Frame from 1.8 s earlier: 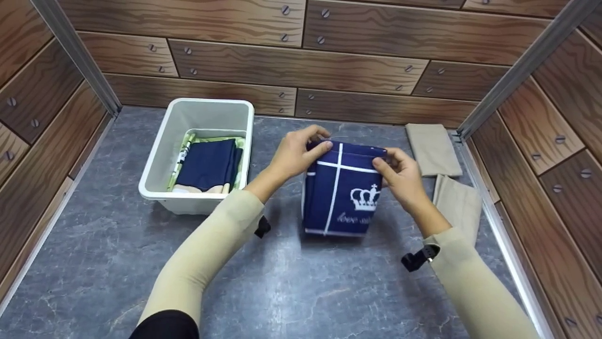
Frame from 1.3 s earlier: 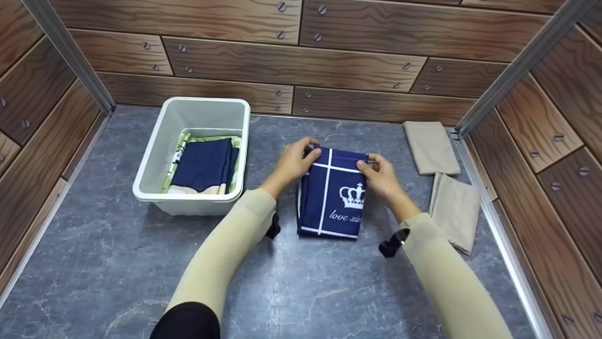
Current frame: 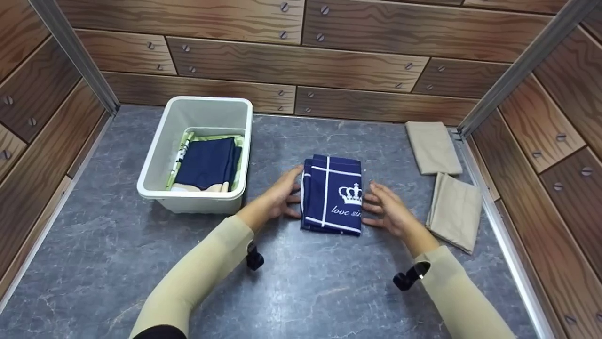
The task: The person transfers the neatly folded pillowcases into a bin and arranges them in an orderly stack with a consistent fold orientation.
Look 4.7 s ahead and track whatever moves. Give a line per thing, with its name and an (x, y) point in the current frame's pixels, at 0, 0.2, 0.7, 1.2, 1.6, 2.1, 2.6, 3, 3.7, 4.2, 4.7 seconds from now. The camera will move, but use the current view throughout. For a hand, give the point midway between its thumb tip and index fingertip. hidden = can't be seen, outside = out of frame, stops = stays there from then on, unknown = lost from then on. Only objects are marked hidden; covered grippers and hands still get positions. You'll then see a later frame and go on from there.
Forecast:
left hand: (310, 173) (314, 175) (316, 171) (320, 171) (318, 171) (321, 169) (325, 173) (324, 177) (323, 186) stops
right hand: (378, 188) (375, 187) (370, 183) (366, 183) (367, 179) (367, 183) (370, 183) (364, 190) (363, 198) stops

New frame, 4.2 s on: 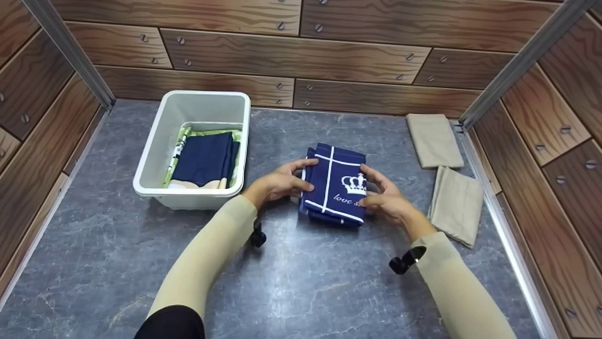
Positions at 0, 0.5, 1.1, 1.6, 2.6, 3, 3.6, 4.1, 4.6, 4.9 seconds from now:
navy pillowcase with white crown print: (334, 184) (333, 183) (336, 181) (337, 177) (326, 156) (319, 151) (307, 146) (299, 145) stops
left hand: (323, 180) (324, 181) (325, 180) (326, 176) (314, 155) (306, 150) (294, 146) (286, 146) stops
right hand: (368, 190) (368, 190) (369, 189) (373, 184) (364, 163) (357, 158) (346, 152) (338, 151) stops

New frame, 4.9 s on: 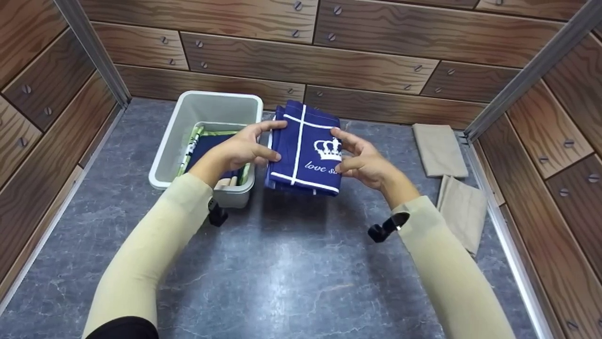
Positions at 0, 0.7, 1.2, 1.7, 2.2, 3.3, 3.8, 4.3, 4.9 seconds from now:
navy pillowcase with white crown print: (305, 148) (290, 146) (277, 144) (266, 141) (257, 139) (231, 139) (225, 139) (223, 140) (217, 141)
left hand: (292, 148) (277, 146) (263, 144) (252, 141) (247, 139) (223, 139) (219, 139) (216, 140) (209, 140)
right hand: (343, 156) (328, 152) (316, 150) (304, 147) (294, 144) (268, 144) (262, 145) (259, 145) (252, 146)

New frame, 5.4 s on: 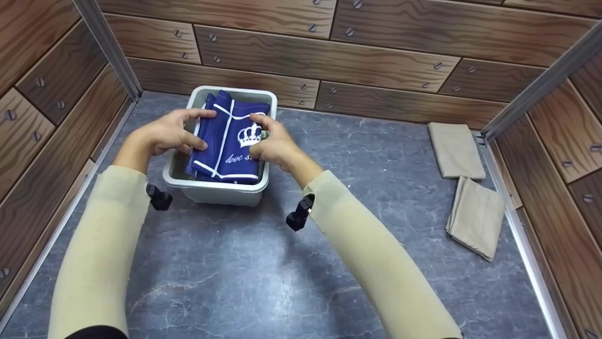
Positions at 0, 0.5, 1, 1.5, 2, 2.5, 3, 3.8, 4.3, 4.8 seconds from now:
navy pillowcase with white crown print: (229, 137) (227, 137) (227, 138) (227, 138) (225, 142) (225, 154) stops
left hand: (222, 138) (219, 139) (220, 141) (220, 139) (221, 139) (222, 140) (239, 130) (357, 164) (403, 214) (423, 242)
right hand: (262, 142) (262, 142) (262, 142) (261, 142) (261, 138) (262, 136) (288, 136) (391, 164) (440, 192) (465, 215)

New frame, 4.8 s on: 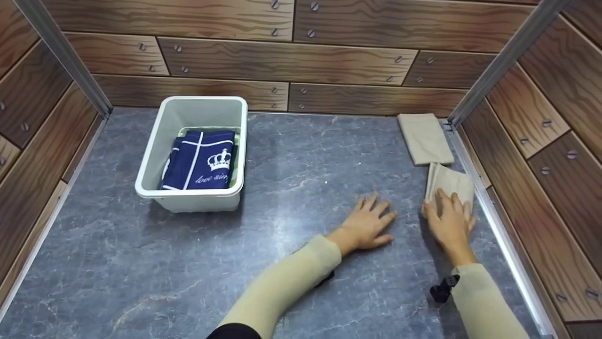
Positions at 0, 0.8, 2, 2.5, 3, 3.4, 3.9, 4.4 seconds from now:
folded beige pillowcase: (450, 199) (436, 200) (410, 204) (391, 199) (376, 193) (365, 188) (356, 187) (355, 186)
left hand: (401, 228) (413, 226) (389, 229) (370, 229) (358, 225) (352, 224) (345, 221) (354, 218)
right hand: (438, 198) (425, 206) (413, 210) (394, 206) (379, 200) (370, 196) (365, 193) (361, 192)

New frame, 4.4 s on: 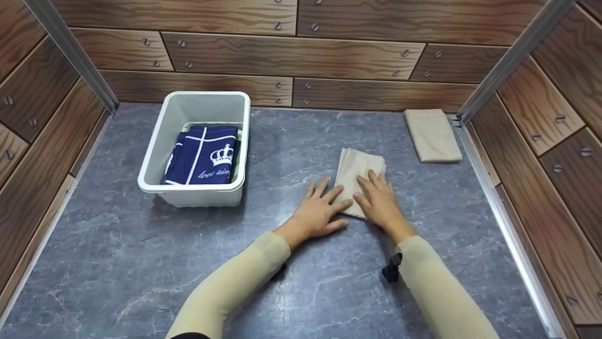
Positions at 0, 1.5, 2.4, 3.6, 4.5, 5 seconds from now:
folded beige pillowcase: (358, 183) (347, 186) stops
left hand: (357, 215) (322, 164) (324, 164) (333, 167) (341, 168) (340, 165)
right hand: (364, 189) (386, 174) (385, 173) (377, 173) (376, 176) (372, 189)

